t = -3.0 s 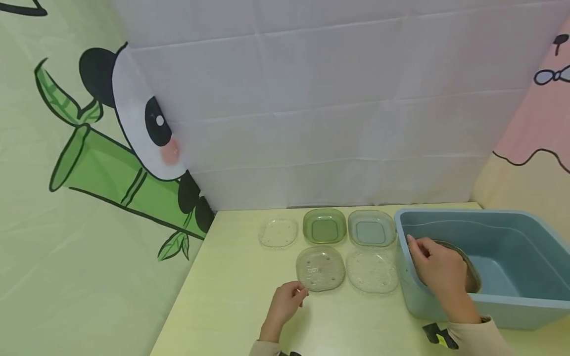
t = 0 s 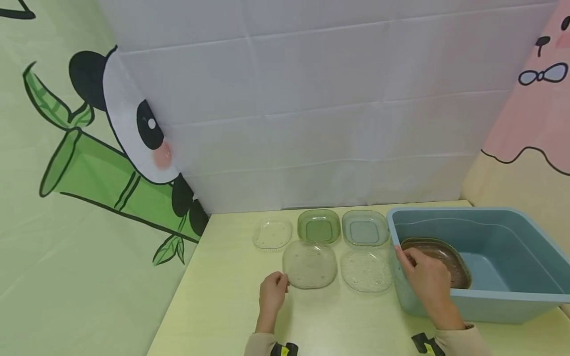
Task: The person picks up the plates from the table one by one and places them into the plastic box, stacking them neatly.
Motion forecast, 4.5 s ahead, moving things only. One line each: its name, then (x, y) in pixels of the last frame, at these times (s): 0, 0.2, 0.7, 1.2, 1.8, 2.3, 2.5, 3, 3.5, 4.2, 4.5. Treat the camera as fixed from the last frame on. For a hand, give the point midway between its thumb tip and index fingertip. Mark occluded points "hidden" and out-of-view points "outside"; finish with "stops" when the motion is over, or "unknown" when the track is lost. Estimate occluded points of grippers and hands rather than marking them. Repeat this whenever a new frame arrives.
smoky gray transparent plate: (310, 264) (311, 261) (318, 256) (325, 258) (330, 265) (332, 262) (337, 260) (340, 257) (352, 245) (395, 233) (412, 232)
left hand: (279, 279) (280, 276) (284, 273) (290, 274) (294, 280) (294, 280) (290, 287) (286, 297) stops
right hand: (389, 252) (388, 252) (365, 257) (345, 266) (355, 274) (356, 270) (362, 269) (365, 265) (378, 255) (421, 243) (438, 244)

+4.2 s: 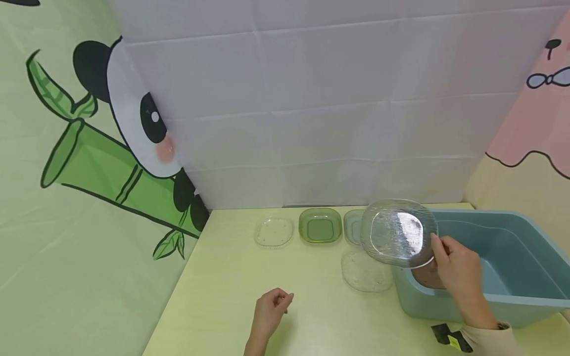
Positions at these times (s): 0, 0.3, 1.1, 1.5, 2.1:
smoky gray transparent plate: (399, 233) (415, 234) (440, 238) (451, 241) (453, 249)
right hand: (425, 244) (442, 246) (469, 252) (482, 254) (483, 256)

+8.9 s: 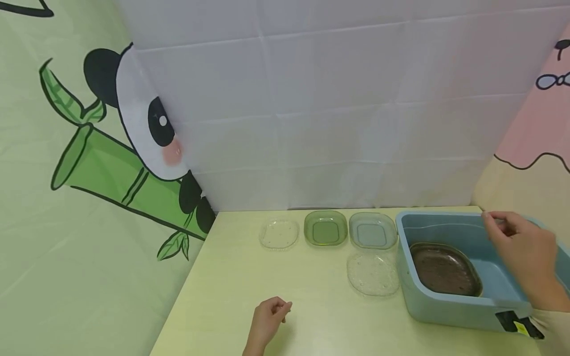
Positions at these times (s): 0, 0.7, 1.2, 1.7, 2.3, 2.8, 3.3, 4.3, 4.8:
large clear plate: (372, 273) (372, 273) (372, 273) (372, 273) (370, 278) (369, 278) (363, 277) (334, 264) (321, 265)
left hand: (283, 305) (294, 299) (316, 294) (332, 285) (340, 290) (339, 289) (332, 289) (305, 282) (292, 283)
right hand: (476, 216) (452, 249) (450, 258) (440, 264) (442, 264) (444, 265) (442, 264) (434, 265) (429, 264)

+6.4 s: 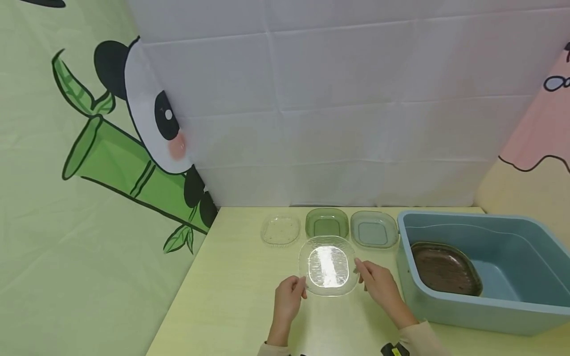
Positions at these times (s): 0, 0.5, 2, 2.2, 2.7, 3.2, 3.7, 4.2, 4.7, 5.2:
large clear plate: (329, 266) (332, 266) (346, 247) (347, 244) (345, 247) (345, 247) (377, 236) (419, 242) (441, 244) (460, 241)
left hand: (297, 283) (301, 282) (310, 279) (309, 280) (305, 285) (303, 289) stops
right hand: (347, 268) (349, 269) (365, 250) (365, 247) (364, 250) (369, 252) (401, 246) (442, 253) (466, 256) (488, 252)

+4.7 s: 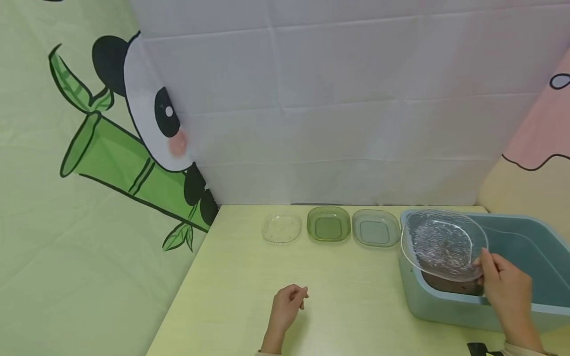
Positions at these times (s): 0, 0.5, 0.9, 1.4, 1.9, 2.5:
large clear plate: (444, 245) (464, 242) (473, 244) (469, 254) (463, 255) (451, 257)
right hand: (469, 257) (492, 253) (503, 253) (497, 256) (486, 254) (467, 247)

